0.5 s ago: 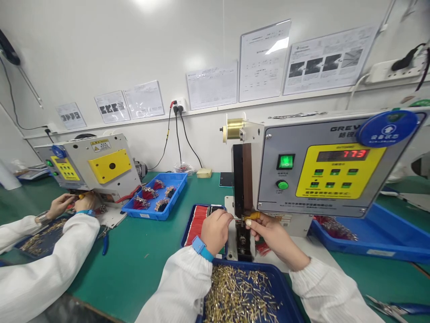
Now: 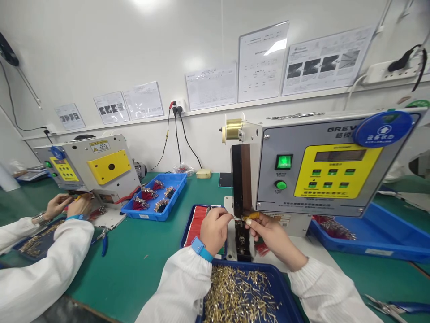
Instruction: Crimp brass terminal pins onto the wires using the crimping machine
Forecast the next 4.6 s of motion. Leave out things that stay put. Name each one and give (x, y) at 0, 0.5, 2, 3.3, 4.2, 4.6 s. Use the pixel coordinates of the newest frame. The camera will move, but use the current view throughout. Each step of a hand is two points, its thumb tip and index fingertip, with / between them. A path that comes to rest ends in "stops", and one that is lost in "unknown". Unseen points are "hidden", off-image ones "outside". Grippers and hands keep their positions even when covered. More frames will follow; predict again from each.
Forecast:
short red wire with brass terminal pin: (238, 219) (238, 220) (238, 219) (238, 220) (262, 250) hidden
left hand: (226, 217)/(233, 218) (228, 217)/(233, 219) (229, 218)/(233, 219) (229, 218)/(233, 220) (230, 219)/(235, 220) (216, 216)/(218, 208)
right hand: (247, 218)/(249, 226) (245, 218)/(249, 223) (244, 218)/(249, 224) (245, 220)/(249, 227) (267, 244)/(266, 247) (254, 294)/(252, 286)

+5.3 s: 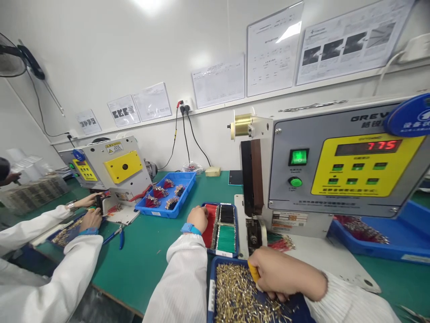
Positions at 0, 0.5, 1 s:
left hand: (204, 216)/(208, 217) (204, 215)/(208, 218) (213, 213)/(217, 215)

